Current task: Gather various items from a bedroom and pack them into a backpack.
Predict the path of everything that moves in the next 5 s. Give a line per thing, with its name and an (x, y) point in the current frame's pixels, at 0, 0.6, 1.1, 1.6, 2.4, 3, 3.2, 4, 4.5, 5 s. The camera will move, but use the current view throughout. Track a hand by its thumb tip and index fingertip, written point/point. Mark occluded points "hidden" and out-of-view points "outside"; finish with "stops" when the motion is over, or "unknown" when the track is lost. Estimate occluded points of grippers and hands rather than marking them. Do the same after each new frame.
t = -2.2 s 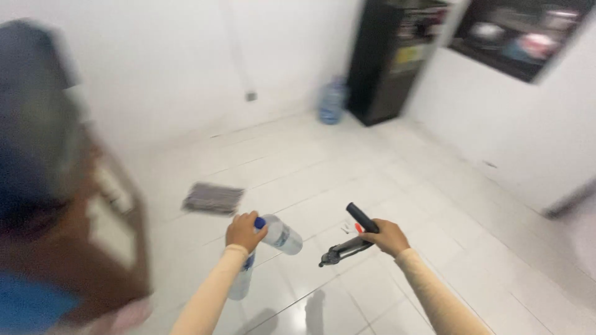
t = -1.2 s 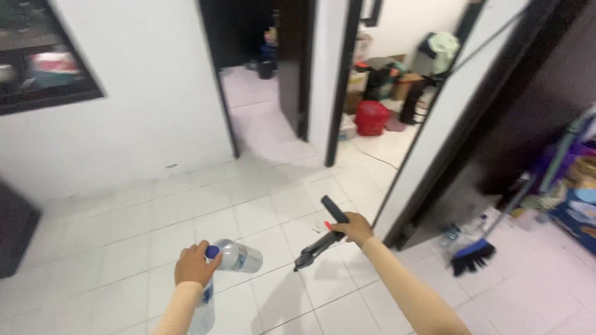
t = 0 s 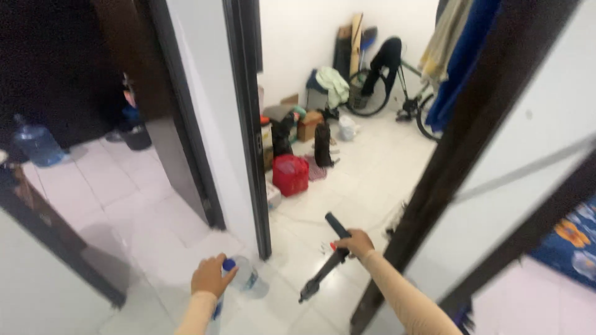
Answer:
black bicycle pump: (330, 264) (330, 192) (353, 158) (379, 133) (384, 96) (389, 83) (388, 77) (388, 59) (383, 48) (374, 33)
clear plastic bottle with blue cap: (245, 276) (290, 190) (321, 154) (340, 125) (353, 95) (364, 77) (365, 76) (371, 65) (368, 51) (364, 46)
clear plastic bottle with blue cap: (216, 308) (262, 207) (298, 160) (317, 130) (337, 98) (353, 81) (354, 79) (360, 67) (364, 56) (358, 50)
left hand: (238, 268)/(224, 262) (286, 179)/(278, 176) (319, 146)/(313, 142) (337, 120)/(332, 117) (351, 91)/(347, 88) (361, 74)/(357, 72) (361, 73)/(358, 71) (367, 61)/(364, 60) (366, 49)/(361, 49) (361, 43)/(357, 43)
right hand: (333, 242)/(339, 240) (335, 175)/(338, 177) (361, 146)/(365, 149) (382, 124)/(386, 128) (389, 89)/(391, 92) (393, 75)/(394, 78) (392, 70)/(393, 73) (391, 53)/(392, 55) (386, 42)/(387, 43) (377, 29)/(378, 30)

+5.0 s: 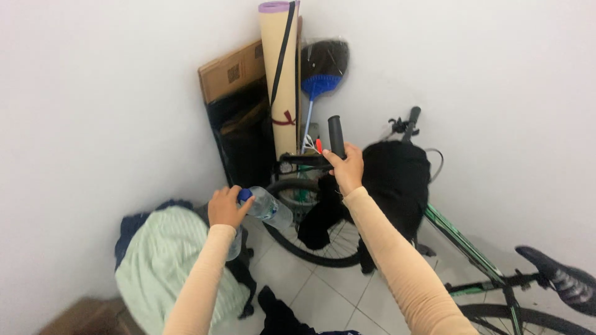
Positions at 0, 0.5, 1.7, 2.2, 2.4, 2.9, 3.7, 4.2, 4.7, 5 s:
black bicycle pump: (315, 161) (299, 136) (283, 151) (278, 159) (276, 159) (273, 157) (273, 157) (273, 157) hidden hidden
clear plastic bottle with blue cap: (269, 208) (248, 146) (255, 130) (256, 134) (255, 136) (249, 131) (206, 155) (193, 229) outside outside
clear plastic bottle with blue cap: (235, 241) hidden hidden hidden hidden hidden (170, 191) (160, 296) outside outside
left hand: (253, 198)/(240, 194) (237, 143)/(229, 140) (247, 129)/(238, 125) (247, 135)/(239, 131) (248, 137)/(240, 133) (240, 131)/(232, 127) (144, 177)/(140, 167) (127, 307)/(116, 307) outside outside
right hand: (325, 150)/(331, 145) (306, 123)/(310, 128) (290, 136)/(288, 140) (281, 144)/(282, 148) (281, 146)/(280, 149) (281, 143)/(283, 146) (192, 158)/(184, 135) (194, 224)/(176, 202) outside outside

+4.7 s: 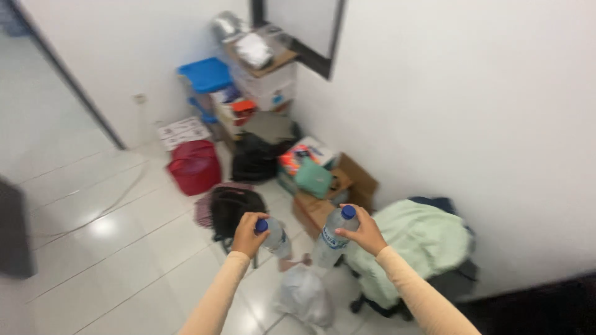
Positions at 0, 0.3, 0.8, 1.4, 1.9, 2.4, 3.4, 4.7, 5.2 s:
clear plastic bottle with blue cap: (334, 238) (198, 233) (107, 219) (127, 137) (147, 100) (186, 64) (261, 11) (269, 34) (269, 34)
clear plastic bottle with blue cap: (276, 239) (133, 276) (35, 273) (67, 163) (93, 96) (152, 53) (249, 15) (258, 29) (258, 29)
left hand: (268, 232)/(267, 217) (134, 260)/(130, 246) (38, 256)/(30, 243) (63, 166)/(59, 157) (86, 105)/(85, 96) (143, 60)/(142, 53) (235, 28)/(233, 25) (250, 29)/(254, 19) (271, 67)/(281, 58)
right hand: (335, 232)/(341, 206) (200, 226)/(208, 198) (106, 218)/(107, 189) (127, 136)/(129, 115) (144, 100)/(150, 82) (183, 64)/(194, 50) (249, 21)/(257, 7) (268, 54)/(270, 36) (267, 92)/(280, 72)

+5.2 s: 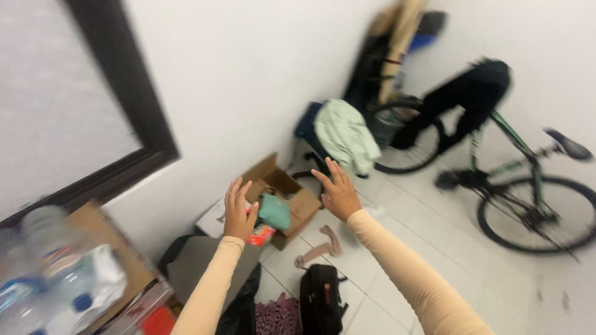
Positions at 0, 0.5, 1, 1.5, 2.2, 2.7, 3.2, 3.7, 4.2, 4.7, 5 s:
left hand: (256, 204)/(249, 182) (370, 219)/(374, 195) (442, 243)/(448, 218) (474, 229)/(478, 206) (464, 168)/(465, 148) (477, 145)/(477, 126) (492, 123)/(496, 109) (513, 118)/(519, 105) (497, 122)/(497, 109) (482, 130)/(481, 118) (466, 147)/(467, 136)
right hand: (326, 197)/(313, 171) (447, 232)/(451, 243) (564, 296)/(594, 275) (566, 267)/(584, 244) (520, 195)/(522, 178) (523, 162)/(524, 148) (534, 148)/(538, 137) (547, 141)/(550, 132) (513, 139)/(510, 132) (486, 150)/(482, 145) (466, 166)/(464, 161)

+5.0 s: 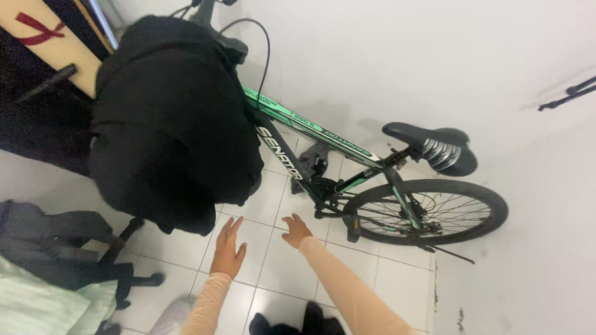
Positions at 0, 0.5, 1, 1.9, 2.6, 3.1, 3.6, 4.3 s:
gray and black shorts: (313, 163) (313, 163) (313, 163) (228, 281) (203, 287) (240, 279) (257, 253) (284, 232)
left hand: (245, 246)/(240, 218) (263, 218)/(263, 201) (262, 215)/(263, 200) (207, 296)/(191, 273) (180, 316)/(157, 284) (228, 303)/(221, 269) (226, 234)/(242, 216) (252, 176)/(259, 162)
right hand: (282, 235)/(281, 217) (295, 215)/(298, 203) (300, 196)/(301, 189) (224, 253)/(231, 255) (254, 208)/(263, 217) (316, 171)/(329, 185) (298, 217)/(302, 205) (326, 150)/(305, 154)

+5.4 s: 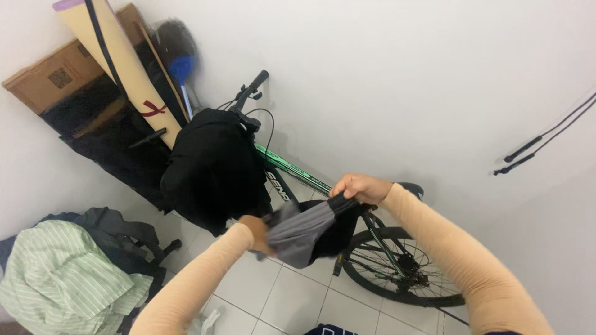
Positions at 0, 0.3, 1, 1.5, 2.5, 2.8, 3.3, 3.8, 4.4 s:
gray and black shorts: (305, 231) (294, 241) (315, 209) (356, 233) (251, 266) (233, 273) (257, 284) (279, 272) (371, 201)
left hand: (272, 259)/(256, 241) (240, 241)/(233, 229) (245, 195)/(245, 200) (235, 231)/(230, 233) (192, 251)/(184, 244) (156, 257)/(144, 253) (223, 235)/(231, 228) (280, 242)/(283, 222) (347, 150)/(346, 135)
right hand: (344, 197)/(340, 206) (361, 230)/(357, 215) (374, 188)/(365, 185) (391, 171)/(384, 168) (333, 199)/(343, 203) (334, 221)/(344, 221) (301, 227)/(306, 230) (308, 269)/(299, 223) (406, 165)/(417, 145)

